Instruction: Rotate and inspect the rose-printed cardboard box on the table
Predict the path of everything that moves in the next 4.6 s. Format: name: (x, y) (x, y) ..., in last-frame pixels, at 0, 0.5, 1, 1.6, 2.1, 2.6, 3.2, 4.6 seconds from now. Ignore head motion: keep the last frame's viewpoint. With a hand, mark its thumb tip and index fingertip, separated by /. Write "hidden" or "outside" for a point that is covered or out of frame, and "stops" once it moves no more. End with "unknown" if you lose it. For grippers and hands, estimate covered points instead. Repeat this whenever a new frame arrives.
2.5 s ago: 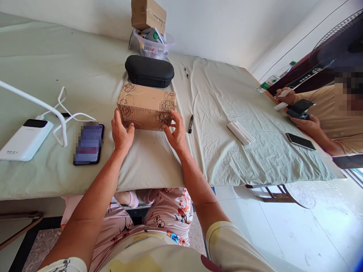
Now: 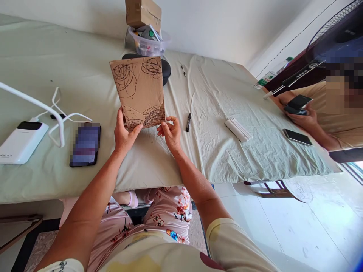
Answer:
rose-printed cardboard box: (140, 92) (144, 106) (144, 106) (145, 107) (145, 106) (146, 103) (147, 102) (148, 106)
left hand: (142, 125)/(122, 106) (134, 122)/(127, 112) (135, 127)/(128, 114) (140, 132)/(130, 126) (143, 130)/(130, 124) (139, 127)/(128, 122) (130, 122)/(125, 115) (122, 118)/(126, 116)
right hand: (163, 120)/(166, 121) (159, 124)/(162, 121) (159, 126)/(160, 126) (155, 131)/(160, 128) (150, 128)/(161, 127) (156, 128)/(160, 128) (154, 126)/(163, 118) (163, 127)/(162, 115)

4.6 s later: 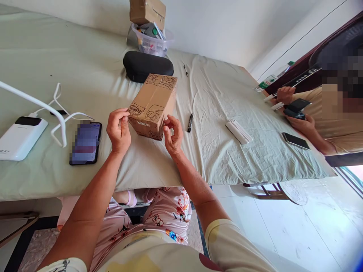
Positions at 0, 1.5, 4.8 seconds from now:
left hand: (125, 116)/(129, 115) (132, 121)/(137, 116) unknown
right hand: (166, 127)/(166, 115) (167, 121)/(170, 107) (159, 126)/(169, 112)

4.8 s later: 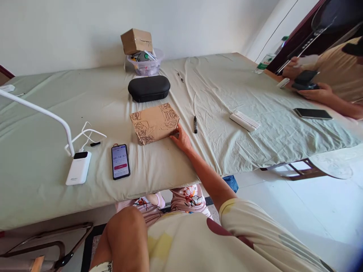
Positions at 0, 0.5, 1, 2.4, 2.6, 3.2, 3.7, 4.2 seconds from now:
rose-printed cardboard box: (155, 123) (153, 123) (153, 122) (155, 118) (154, 117) stops
black marker pen: (195, 124) (195, 124) (195, 124) (188, 122) (181, 129) (173, 134) (173, 134) (170, 136)
right hand: (169, 136)/(174, 122) (170, 136)/(173, 124) (173, 136)/(173, 125) (192, 128)/(188, 125) (180, 135)/(177, 133) (175, 138)/(171, 137) (174, 138)/(170, 137) (173, 140)/(167, 138)

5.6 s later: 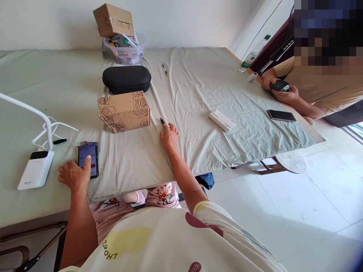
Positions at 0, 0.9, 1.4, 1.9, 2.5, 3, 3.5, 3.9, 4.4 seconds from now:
black marker pen: (163, 124) (162, 130) (162, 130) (162, 130) (162, 128) (172, 125) stops
smartphone with lit timer screen: (88, 160) (118, 156) (140, 134) (127, 139) (94, 157) (90, 160) stops
left hand: (89, 156)/(78, 160) (129, 160)/(110, 155) (151, 141)/(131, 136) (139, 147)/(117, 142) (103, 160)/(84, 159) (118, 145)/(107, 138) (126, 140)/(117, 129) stops
right hand: (162, 131)/(162, 124) (143, 146)/(140, 142) (147, 160)/(142, 153) (149, 152)/(143, 145) (162, 132)/(160, 130) (174, 129)/(176, 121) (150, 139)/(153, 120) (149, 137)/(153, 118) (153, 133)/(152, 126)

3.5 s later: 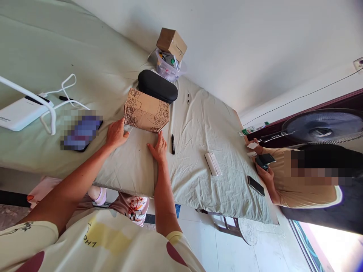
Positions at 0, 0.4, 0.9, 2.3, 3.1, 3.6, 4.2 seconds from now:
rose-printed cardboard box: (146, 111) (147, 111) (147, 113) (144, 121) (145, 120) (149, 120) (151, 120)
left hand: (128, 132)/(125, 118) (127, 132)/(126, 119) (127, 131)/(125, 119) (128, 130)/(126, 120) (136, 142)/(134, 127) (133, 138)/(134, 128) (128, 131)/(132, 125)
right hand: (149, 144)/(161, 130) (149, 142)/(161, 128) (154, 140)/(157, 134) (156, 138)/(157, 134) (150, 138)/(150, 131) (159, 136)/(160, 132) (155, 138)/(155, 130)

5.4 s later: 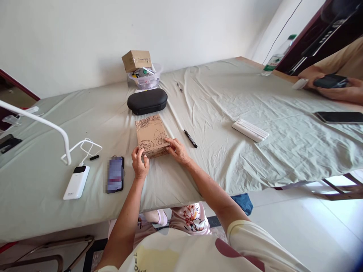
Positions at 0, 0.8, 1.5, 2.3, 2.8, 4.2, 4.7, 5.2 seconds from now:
left hand: (144, 155)/(142, 149) (144, 153)/(133, 145) (152, 155)/(142, 148) (148, 152)/(145, 151) (140, 154)/(135, 145) (151, 154)/(141, 144) (145, 153)/(140, 144) (143, 153)/(134, 146)
right hand: (167, 147)/(163, 140) (160, 155)/(156, 147) (167, 149)/(166, 140) (164, 149)/(167, 146) (162, 150)/(166, 141) (162, 150)/(162, 146) (162, 151)/(164, 146) (168, 147)/(167, 137)

